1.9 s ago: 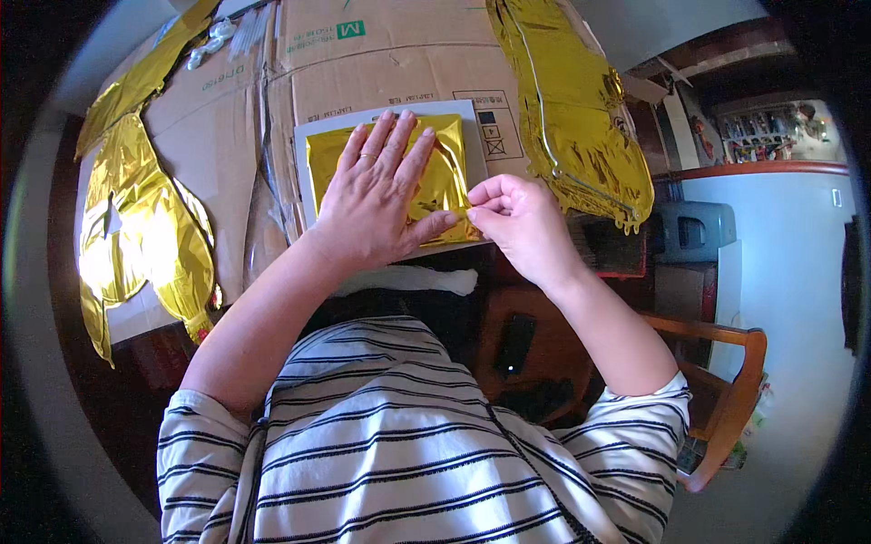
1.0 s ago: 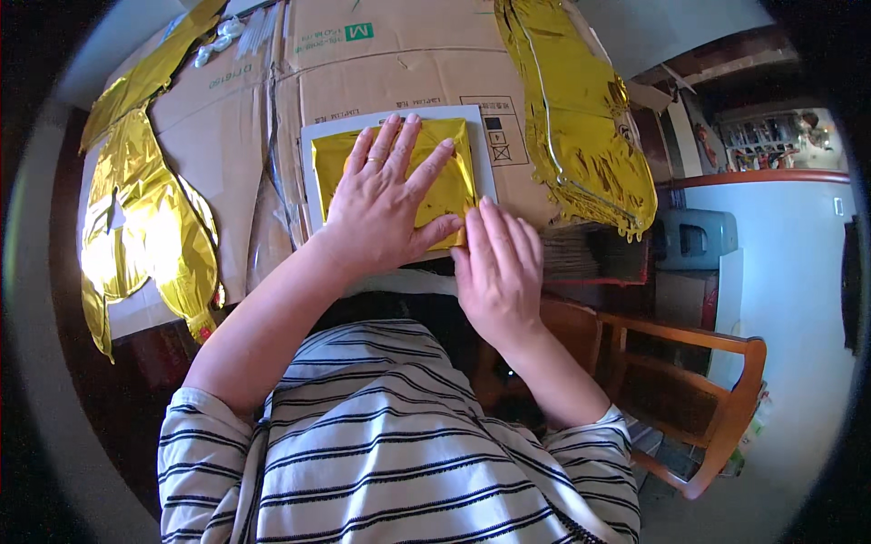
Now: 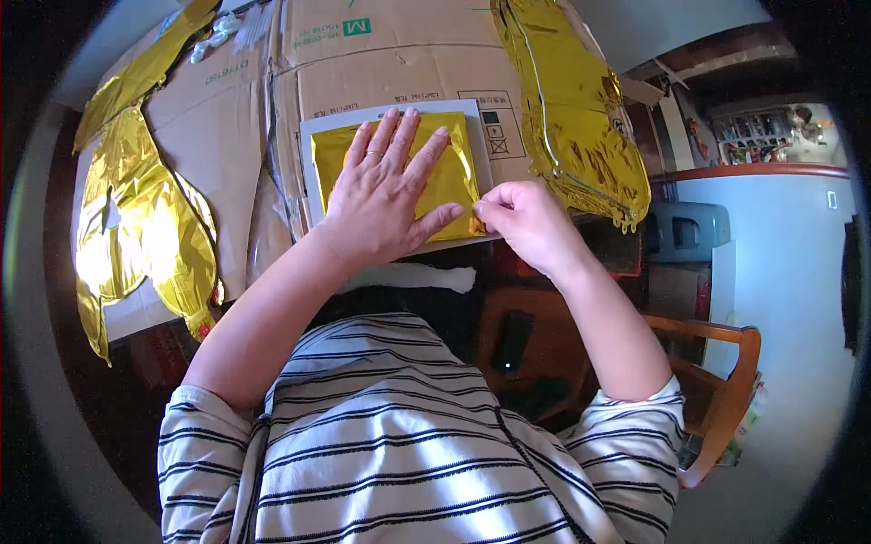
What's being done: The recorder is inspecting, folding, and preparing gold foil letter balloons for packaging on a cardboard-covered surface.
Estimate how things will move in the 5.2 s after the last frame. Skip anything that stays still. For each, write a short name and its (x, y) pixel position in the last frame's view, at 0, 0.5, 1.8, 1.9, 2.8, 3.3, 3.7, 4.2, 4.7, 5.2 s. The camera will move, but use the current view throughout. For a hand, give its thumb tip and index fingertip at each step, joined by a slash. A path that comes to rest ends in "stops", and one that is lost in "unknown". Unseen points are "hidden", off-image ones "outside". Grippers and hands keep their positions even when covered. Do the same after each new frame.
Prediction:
left hand: (457, 206)/(439, 129) (454, 204)/(441, 130) (455, 133)/(453, 120) (454, 129)/(448, 117) (445, 201)/(457, 126) (445, 206)/(421, 112) (430, 206)/(390, 130) (423, 204)/(388, 119) (428, 200)/(394, 119) (429, 201)/(391, 120)
right hand: (477, 208)/(479, 215) (476, 203)/(492, 208) (474, 215)/(476, 192) (473, 214)/(476, 193) (477, 215)/(477, 193) (513, 178)/(507, 165) (455, 185)/(471, 119) (443, 211)/(461, 134) (481, 116)/(475, 109) (467, 116)/(456, 113)

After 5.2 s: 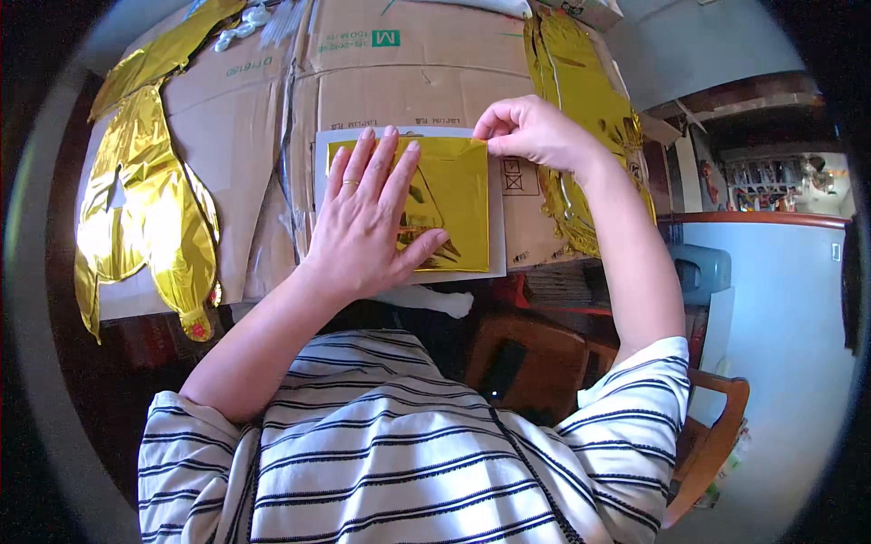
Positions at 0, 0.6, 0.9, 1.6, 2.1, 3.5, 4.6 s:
right hand: (486, 147)/(476, 142) (481, 151)/(477, 152) (482, 146)/(477, 139) (493, 152)/(490, 139) (492, 154)/(486, 144) (451, 193)/(465, 134) (488, 249)/(477, 251)

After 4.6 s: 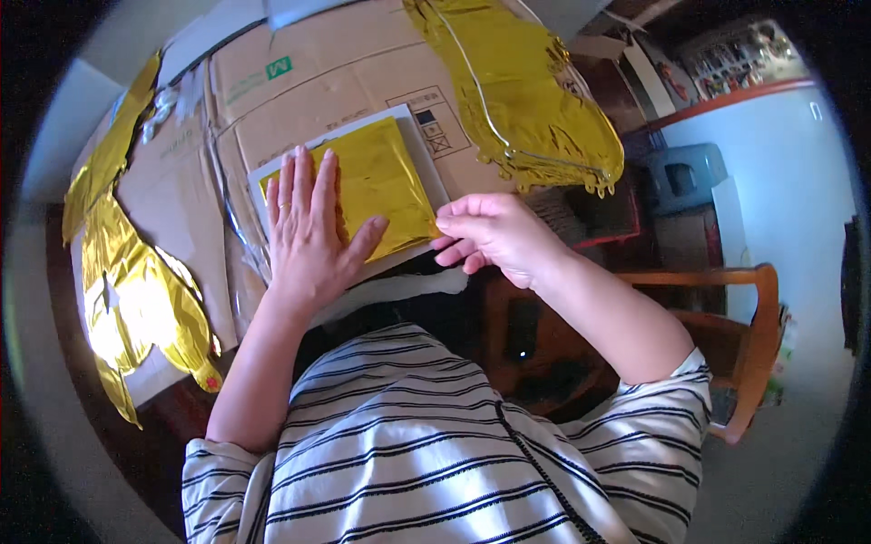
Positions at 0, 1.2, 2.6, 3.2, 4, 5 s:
right hand: (438, 217)/(434, 223) (423, 205)/(425, 216) (423, 216)/(423, 221) (422, 203)/(429, 217) (429, 200)/(440, 197) (455, 225)/(429, 210)

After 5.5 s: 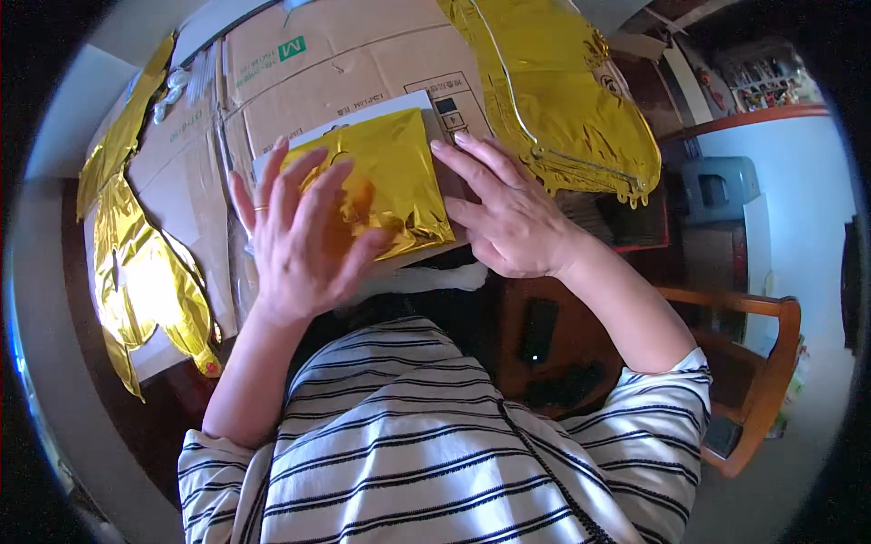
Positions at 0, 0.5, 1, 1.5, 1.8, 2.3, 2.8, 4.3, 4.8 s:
folded gold foil balloon: (367, 189) (362, 187) (363, 187) (359, 187) (358, 190) (359, 191) (357, 192) (352, 201) (355, 201)
left hand: (374, 229)/(344, 162) (428, 230)/(403, 127) (427, 232)/(421, 138) (433, 225)/(425, 139) (433, 223)/(415, 132) (432, 223)/(416, 136) (424, 214)/(419, 142) (414, 167)/(405, 94) (354, 169)/(334, 95)
right hand: (474, 225)/(438, 200) (473, 227)/(442, 199) (465, 228)/(446, 203) (432, 227)/(447, 180) (433, 218)/(454, 215) (448, 208)/(461, 205) (461, 228)/(452, 204) (387, 180)/(415, 102) (372, 185)/(408, 114)

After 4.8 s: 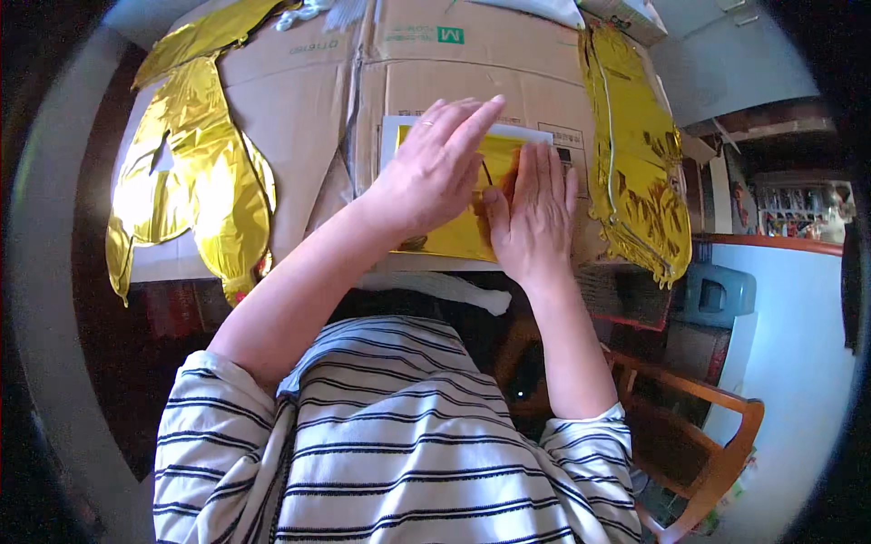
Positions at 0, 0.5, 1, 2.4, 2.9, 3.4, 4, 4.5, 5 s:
left hand: (476, 169)/(501, 102) (451, 238)/(427, 136) (450, 245)/(428, 135) (371, 222)/(368, 113) (312, 62)/(316, 43) (320, 5)/outside outside (395, 8)/outside outside
right hand: (484, 189)/(531, 145) (478, 188)/(529, 141) (549, 175)/(568, 129) (586, 159)/(584, 126) (487, 7)/(493, 2) outside outside outside/(523, 6) outside

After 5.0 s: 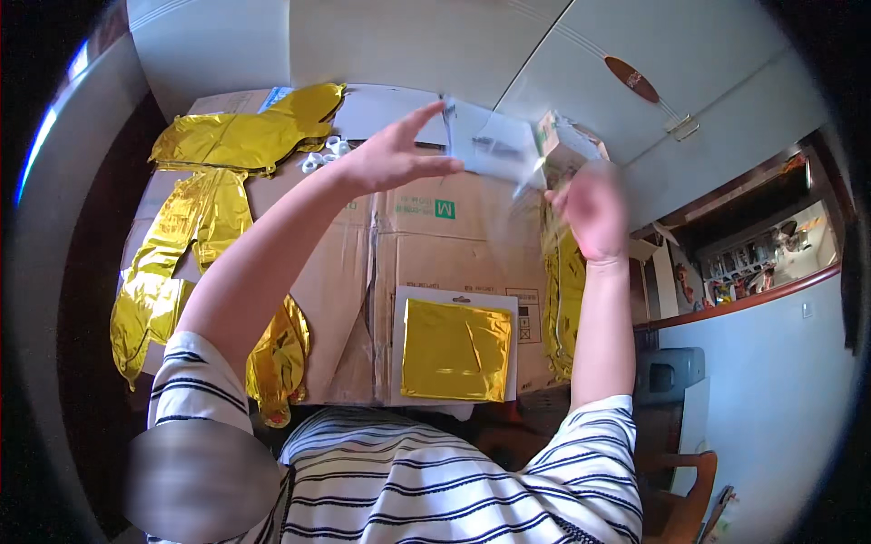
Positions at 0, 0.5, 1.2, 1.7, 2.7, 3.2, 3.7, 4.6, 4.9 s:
folded gold foil balloon: (457, 351) (457, 351) (457, 351) (457, 351) (457, 351) (457, 351) (457, 351) (459, 384) (458, 385)
white backing card: (456, 347) (456, 347) (456, 347) (456, 347) (456, 347) (456, 347) (456, 347) (457, 380) (456, 383)
clear plastic packaging bag: (513, 214) (510, 263) (477, 259) (449, 229) (441, 234) (453, 257) (471, 277) (462, 301) (456, 307)
left hand: (457, 168)/(439, 102) (476, 205)/(478, 196) (482, 198)/(474, 174) (424, 241)/(373, 169) (448, 289)/(457, 260) (458, 270)/(468, 247) (447, 250)/(445, 233) (435, 252)/(435, 243) (429, 265)/(431, 257)
right hand: (589, 187)/(577, 180) (584, 221)/(575, 212) (484, 224)/(477, 212) (502, 222)/(507, 223) (465, 246)/(467, 244) (483, 241)/(485, 241) (532, 378)/(541, 383) (534, 421)/(508, 406) (482, 413)/(482, 392)

